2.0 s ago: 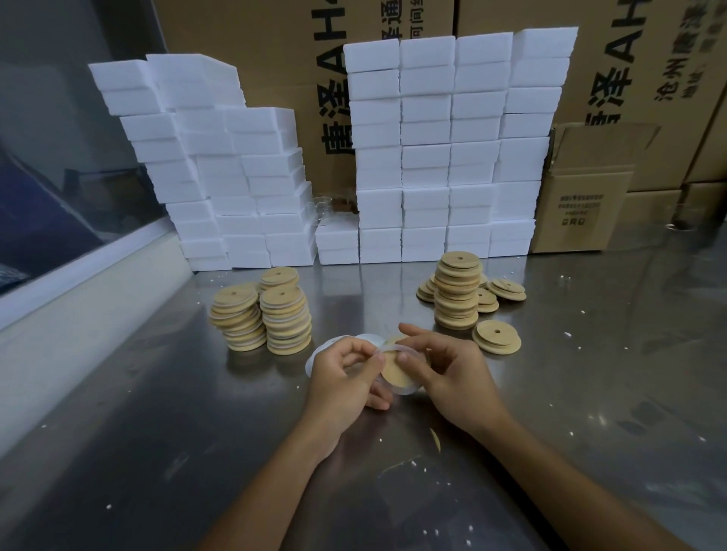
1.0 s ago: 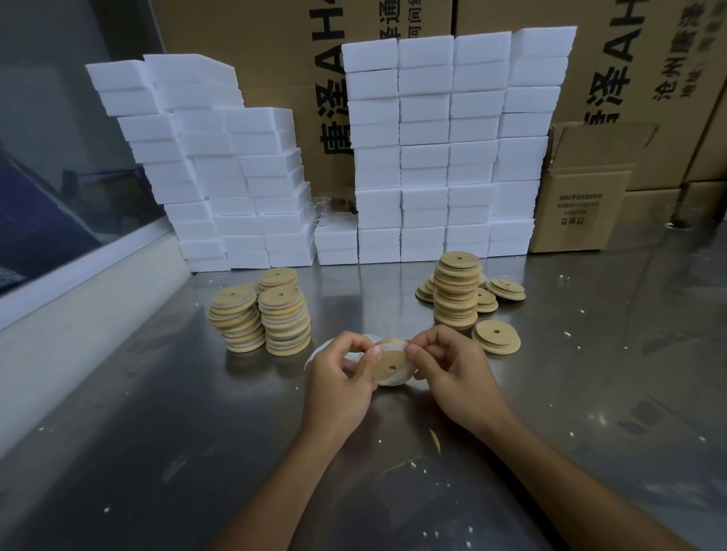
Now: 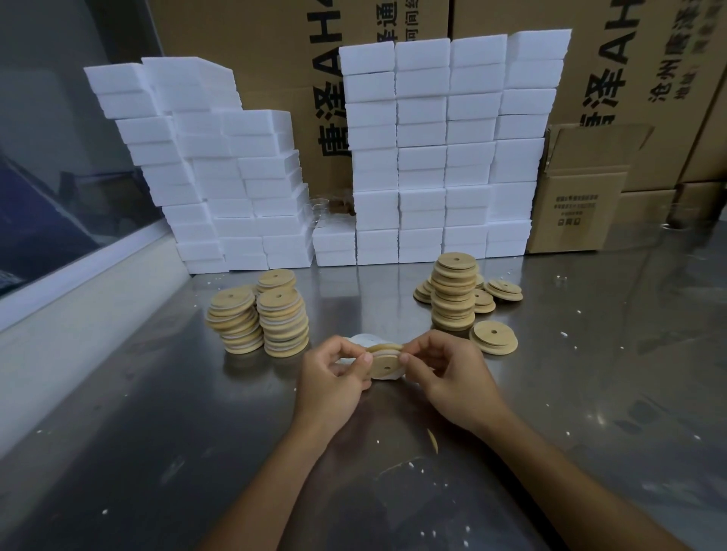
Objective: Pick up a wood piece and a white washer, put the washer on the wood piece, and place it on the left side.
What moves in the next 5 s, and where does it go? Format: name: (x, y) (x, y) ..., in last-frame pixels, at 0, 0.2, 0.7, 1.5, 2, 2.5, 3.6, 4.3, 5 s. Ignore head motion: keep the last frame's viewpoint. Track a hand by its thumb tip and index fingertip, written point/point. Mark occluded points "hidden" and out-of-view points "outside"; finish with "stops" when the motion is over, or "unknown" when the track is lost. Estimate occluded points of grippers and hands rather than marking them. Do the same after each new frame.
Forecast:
left hand: (363, 357)/(366, 363) (366, 359)/(371, 357) (370, 360)/(372, 364) (361, 360)/(366, 357) (379, 360)/(386, 359) (373, 360)/(376, 358) (364, 357)/(368, 355) (373, 355)/(370, 355) (368, 352)/(363, 357)

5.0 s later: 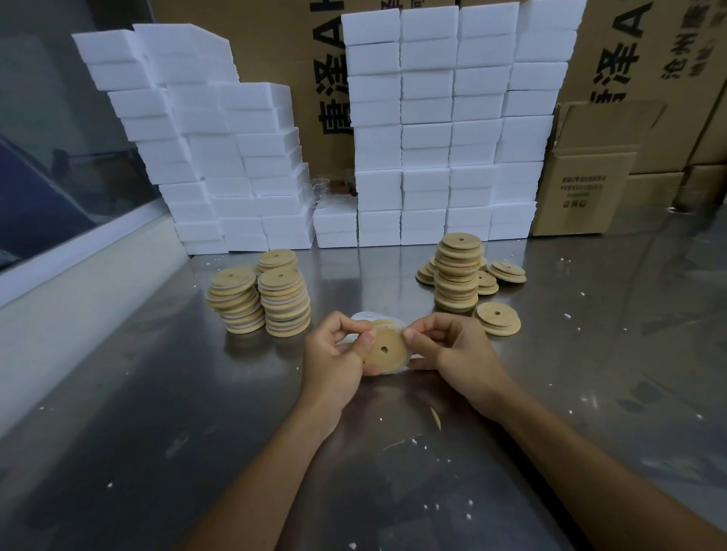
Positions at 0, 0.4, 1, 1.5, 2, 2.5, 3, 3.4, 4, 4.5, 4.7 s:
round wooden disc: (385, 347) (389, 344) (391, 345) (386, 333) (298, 337) (263, 349) stops
white ring washer: (385, 348) (389, 344) (391, 345) (386, 334) (298, 336) (263, 348) stops
round wooden disc: (496, 318) (496, 318) (496, 318) (496, 318) (496, 318) (483, 318) (473, 322) (454, 337) (430, 334) (414, 333) (408, 349)
white ring washer: hidden hidden hidden hidden (331, 344) (331, 344) (331, 344) (341, 341) (341, 342) (393, 359) (385, 361)
left hand: (371, 331)/(366, 336) (374, 333)/(370, 331) (376, 332)/(378, 331) (358, 331)/(361, 335) (274, 325)/(274, 328) (234, 342)/(237, 338) (366, 356)/(357, 346) (334, 346)/(345, 331) (327, 353)/(342, 325) (371, 344)/(390, 345) (378, 340)/(390, 333)
right hand: (405, 335)/(405, 340) (409, 335)/(408, 336) (399, 338)/(409, 335) (402, 335)/(411, 334) (444, 305)/(446, 312) (463, 327)/(480, 302) (458, 331)/(472, 319) (435, 336)/(463, 324) (414, 344)/(418, 311) (412, 323)/(402, 329) (392, 341)/(390, 345)

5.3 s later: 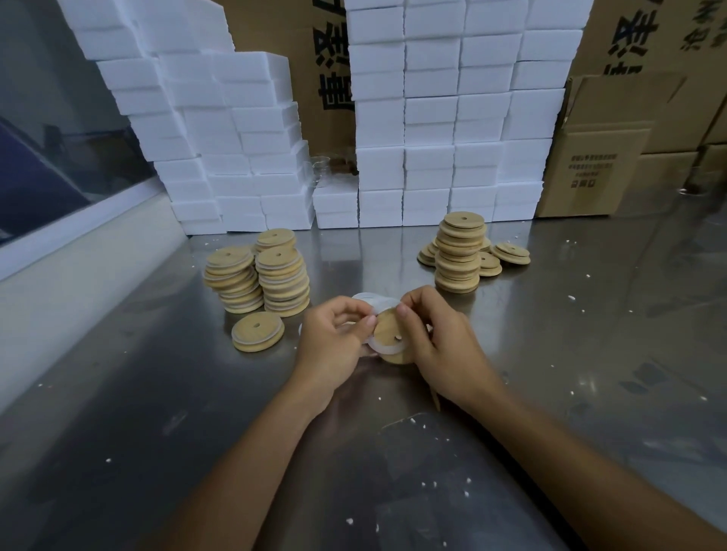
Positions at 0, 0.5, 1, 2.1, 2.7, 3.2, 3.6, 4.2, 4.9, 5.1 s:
round wooden disc: (395, 337) (384, 325) (389, 321) (389, 322) (383, 319) (386, 324) (386, 321) (380, 326) (386, 321) (385, 322)
left hand: (372, 319)/(376, 316) (366, 309)/(372, 306) (369, 308)/(373, 306) (364, 318)/(366, 316) (357, 320)/(360, 315) (371, 314)/(375, 314) (361, 316)/(365, 315) (358, 318)/(362, 312) (382, 317)/(383, 316) (379, 318)/(383, 321)
right hand: (401, 306)/(403, 317) (400, 312)/(397, 316) (402, 307)/(399, 300) (408, 316)/(407, 315) (407, 317)/(407, 320) (399, 315)/(399, 312) (403, 314)/(407, 319) (404, 315)/(404, 319) (401, 323)/(400, 323) (393, 324)/(396, 319)

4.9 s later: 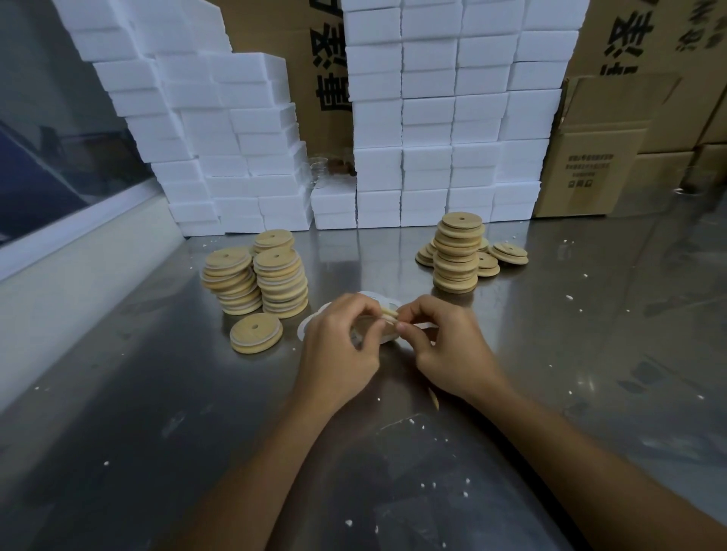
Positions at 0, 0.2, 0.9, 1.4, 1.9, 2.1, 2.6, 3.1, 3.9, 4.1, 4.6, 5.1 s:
round wooden disc: (384, 322) (383, 323) (381, 324) (394, 324) (393, 327) (391, 328) (388, 325) (385, 328) (383, 328) (387, 328) (402, 329) (292, 298)
white ring washer: (384, 326) (383, 326) (381, 329) (394, 327) (392, 330) (391, 332) (388, 328) (385, 330) (383, 330) (387, 329) (402, 329) (292, 297)
left hand: (381, 318)/(382, 317) (378, 319)/(381, 322) (365, 318)/(368, 314) (373, 320)/(375, 319) (382, 319)/(388, 316) (379, 319)/(385, 315) (368, 321)/(373, 318) (365, 322)/(367, 320) (366, 319)/(370, 321) (361, 318)/(365, 321) (371, 327)/(373, 329) (293, 331)/(305, 317)
right hand: (400, 323)/(398, 324) (391, 325)/(394, 320) (397, 326)/(400, 324) (407, 311)/(409, 311) (412, 313)/(406, 313) (414, 314)/(406, 316) (406, 313)/(402, 310) (405, 321)/(404, 318) (394, 325)/(400, 320) (394, 333)/(402, 315) (405, 314)/(396, 303) (412, 302)/(411, 308)

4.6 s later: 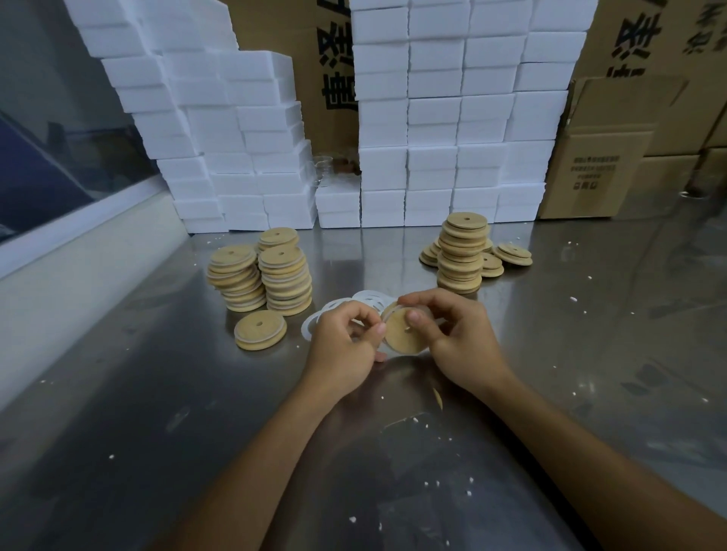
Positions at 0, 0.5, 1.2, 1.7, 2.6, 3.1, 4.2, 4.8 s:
round wooden disc: (407, 328) (297, 296) (259, 320) stops
white ring washer: (407, 328) (297, 295) (259, 319) stops
round wooden disc: (467, 223) (467, 223) (467, 223) (467, 223) (461, 224) (464, 228) (406, 306) (398, 324)
white ring washer: hidden hidden hidden (335, 316) (335, 316) (344, 312) (399, 314) (402, 321)
left hand: (376, 325)/(377, 328) (298, 329)/(309, 315) (327, 312)/(326, 306) (369, 332)/(368, 336) (361, 328)/(345, 312) (353, 327)/(342, 309) (379, 307)/(387, 296) (385, 309)/(386, 305)
right hand: (409, 313)/(401, 302) (417, 302)/(415, 307) (416, 305)/(413, 311) (454, 289)/(471, 279) (452, 238)/(473, 218) (474, 247)/(479, 230) (404, 302)/(403, 312) (401, 299)/(400, 312)

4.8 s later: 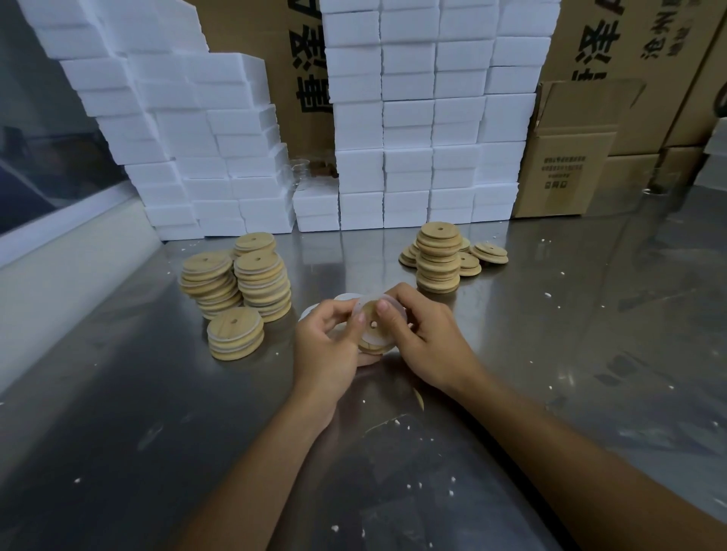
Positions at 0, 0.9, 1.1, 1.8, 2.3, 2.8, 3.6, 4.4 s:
white ring washer: (376, 324) (372, 312) (371, 313) (371, 310) (373, 314) (370, 321) (368, 332) (366, 338)
left hand: (364, 311)/(365, 307) (349, 306)/(350, 317) (347, 311)/(345, 318) (346, 302)/(347, 310) (345, 310)/(348, 314) (343, 310)/(346, 313) (345, 312)/(347, 317) (343, 322)/(345, 320)
right hand: (379, 301)/(379, 314) (388, 296)/(389, 307) (386, 300)/(388, 312) (394, 294)/(391, 310) (390, 301)/(389, 311) (383, 308)/(386, 313) (379, 313)/(383, 316) (382, 321)/(384, 323)

